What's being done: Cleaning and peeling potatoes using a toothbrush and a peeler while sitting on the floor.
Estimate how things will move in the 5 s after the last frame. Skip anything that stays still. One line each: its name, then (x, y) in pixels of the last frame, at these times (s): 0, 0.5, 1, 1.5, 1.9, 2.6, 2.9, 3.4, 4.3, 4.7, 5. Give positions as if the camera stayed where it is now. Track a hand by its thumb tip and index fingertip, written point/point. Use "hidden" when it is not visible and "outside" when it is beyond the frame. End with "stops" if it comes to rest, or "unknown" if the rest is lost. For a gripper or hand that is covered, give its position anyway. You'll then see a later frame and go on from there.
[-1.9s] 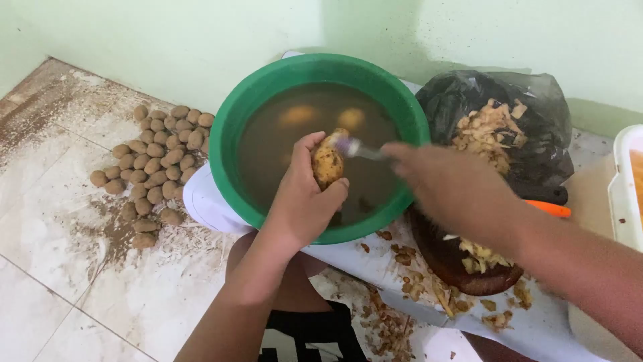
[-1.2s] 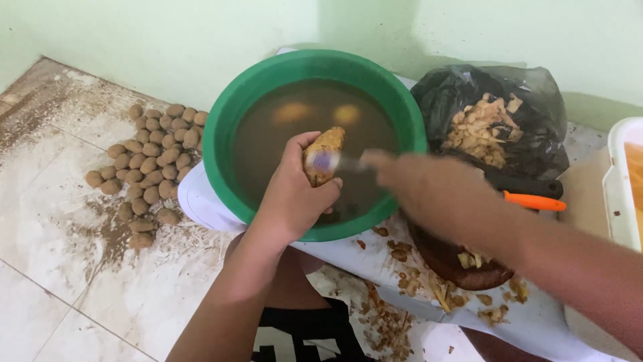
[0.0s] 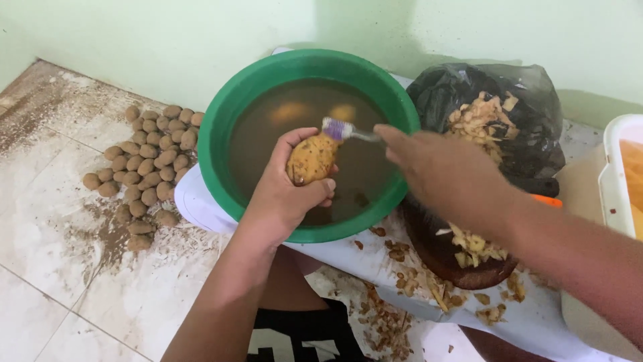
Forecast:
toothbrush with purple and white bristles: (364, 136) (340, 170) (377, 134) (376, 160) (353, 162) (365, 155) (379, 137) (387, 127) (365, 156) (385, 130) (383, 130)
oblong yellow-brown potato: (312, 159) (316, 155) (320, 155) (325, 160) (319, 163) (326, 172) (323, 168) (328, 160) (319, 168) (331, 174) (327, 171)
left hand: (334, 185)/(318, 133) (327, 193)/(317, 135) (341, 177)/(304, 144) (341, 174)/(327, 138) (339, 177)/(327, 141) (341, 189)/(332, 149) (342, 184)/(331, 144) (342, 166)/(317, 136) (337, 184)/(310, 144) (355, 196)/(329, 149) (353, 190)/(321, 142)
right hand: (404, 156)/(381, 133) (390, 195)/(363, 165) (414, 160)/(418, 146) (419, 169)/(407, 155) (379, 169)/(371, 156) (392, 164)/(380, 147) (403, 143)/(397, 134) (409, 134)/(406, 127) (391, 173)/(385, 165) (407, 147)/(405, 140) (406, 148)/(403, 141)

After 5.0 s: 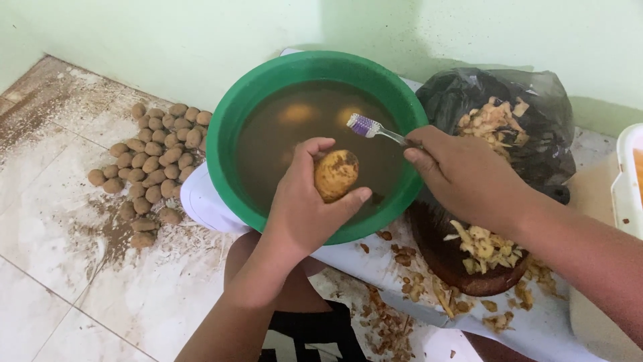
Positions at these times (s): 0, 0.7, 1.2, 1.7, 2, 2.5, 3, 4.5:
toothbrush with purple and white bristles: (392, 135) (392, 136) (368, 167) (379, 142) (380, 148) (365, 175) (353, 194) (373, 145)
oblong yellow-brown potato: (336, 174) (338, 170) (332, 165) (337, 166) (337, 169) (336, 166) (333, 161) (323, 169)
left hand: (362, 194)/(330, 145) (352, 193)/(334, 149) (346, 194)/(325, 137) (345, 195)/(330, 138) (340, 198)/(334, 143) (339, 194)/(328, 140) (303, 148)/(333, 142) (316, 187)/(327, 141)
right hand: (415, 154)/(411, 147) (417, 153)/(412, 146) (397, 191)/(398, 177) (402, 172)/(406, 166) (407, 166)/(412, 160) (407, 200)/(390, 187) (381, 218)/(378, 192) (398, 164)/(396, 147)

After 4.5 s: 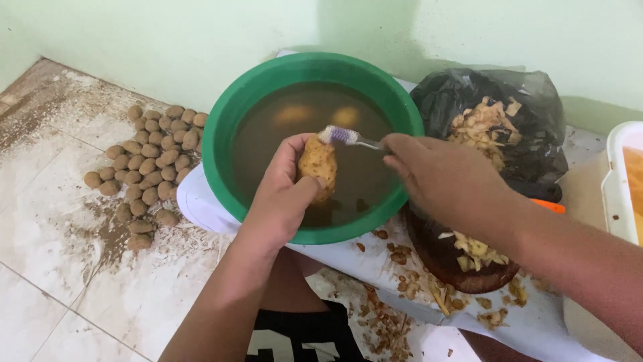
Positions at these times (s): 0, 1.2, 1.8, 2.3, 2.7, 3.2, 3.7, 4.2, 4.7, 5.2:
toothbrush with purple and white bristles: (368, 143) (354, 174) (344, 200) (369, 150) (356, 164) (341, 211) (380, 141) (355, 174) (398, 99) (399, 106)
oblong yellow-brown potato: (318, 168) (315, 181) (317, 178) (320, 180) (314, 181) (309, 176) (298, 168) (303, 152) (299, 82) (313, 94)
left hand: (311, 185)/(322, 140) (295, 157)/(328, 151) (290, 140)/(326, 148) (301, 146)/(324, 146) (298, 145)/(323, 140) (290, 142)/(312, 139) (278, 135)/(283, 119) (330, 170)/(291, 142) (294, 106)/(295, 68) (307, 100)/(307, 90)
right hand: (393, 162)/(390, 145) (395, 206)/(388, 194) (376, 224)/(367, 206) (398, 168)/(387, 158) (386, 180)/(384, 175) (379, 218)/(375, 215) (396, 156)/(395, 139) (383, 188)/(373, 173) (418, 123)/(421, 109) (420, 124)/(420, 113)

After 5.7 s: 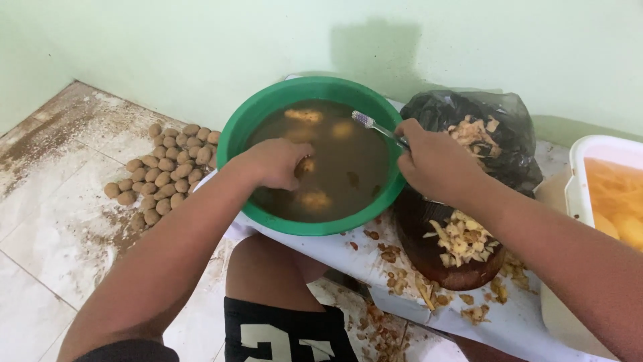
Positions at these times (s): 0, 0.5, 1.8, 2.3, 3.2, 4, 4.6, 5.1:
toothbrush with purple and white bristles: (385, 132) (373, 127) (376, 128) (375, 131) (381, 127) (380, 123) (368, 144) (358, 177)
speckled yellow-brown potato: (304, 165) (312, 135) (328, 168) (363, 164) (341, 165) (346, 159) (323, 167) (324, 169)
left hand: (292, 183)/(308, 158) (301, 157)/(318, 113) (327, 184)/(328, 152) (325, 184)/(323, 154) (350, 175)/(345, 144) (347, 180)/(343, 145) (339, 190)/(307, 155) (344, 184)/(314, 160)
right hand: (409, 152)/(403, 135) (400, 144)/(390, 125) (401, 145)/(401, 139) (403, 148)/(402, 140) (406, 142)/(406, 128) (405, 139)/(404, 125) (401, 155)/(396, 146) (387, 186)/(389, 193)

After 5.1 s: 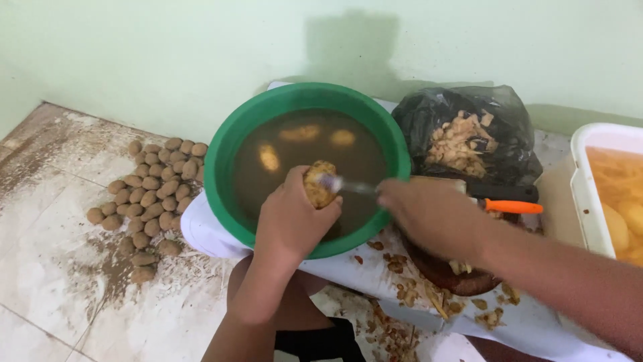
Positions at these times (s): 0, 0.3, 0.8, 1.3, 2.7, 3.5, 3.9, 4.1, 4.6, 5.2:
toothbrush with purple and white bristles: (356, 187) (352, 198) (347, 214) (353, 198) (359, 184) (343, 216) (356, 182) (345, 203) (343, 224) (345, 211)
speckled yellow-brown potato: (320, 184) (324, 189) (323, 190) (323, 190) (332, 196) (316, 186) stops
left hand: (341, 199)/(308, 173) (341, 204)/(313, 177) (346, 205)/(314, 178) (347, 207)/(316, 179) (348, 216)/(324, 180) (334, 207)/(309, 174) stops
right hand: (387, 197)/(389, 202) (386, 211)/(392, 214) (386, 229)/(375, 215) (389, 232)/(382, 209) (385, 210)/(388, 207) (379, 235)/(376, 206) (385, 204)/(383, 180) (392, 229)/(379, 201) (375, 246)/(373, 218) (379, 232)/(374, 209)

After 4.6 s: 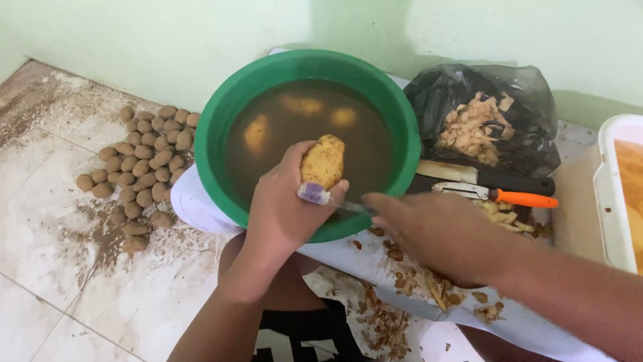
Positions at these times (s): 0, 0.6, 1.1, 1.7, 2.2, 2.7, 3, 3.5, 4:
toothbrush with purple and white bristles: (345, 204) (348, 191) (351, 187) (382, 139) (385, 139) (358, 176) (365, 165) (369, 166) (356, 184)
speckled yellow-brown potato: (323, 164) (320, 164) (321, 165) (317, 163) (322, 162) (324, 166) (327, 173) (329, 179) (325, 171)
left hand: (341, 191)/(315, 147) (338, 187)/(313, 148) (338, 190)/(315, 150) (337, 186)/(314, 149) (317, 178)/(319, 146) (335, 193)/(328, 144) (336, 196)/(330, 147) (334, 197)/(326, 147) (335, 194)/(323, 148)
right hand: (378, 230)/(377, 199) (384, 215)/(379, 190) (393, 226)/(386, 205) (412, 163)/(406, 156) (413, 163)/(403, 142) (385, 198)/(389, 187) (392, 183)/(400, 181) (396, 183)/(397, 180) (397, 218)/(388, 203)

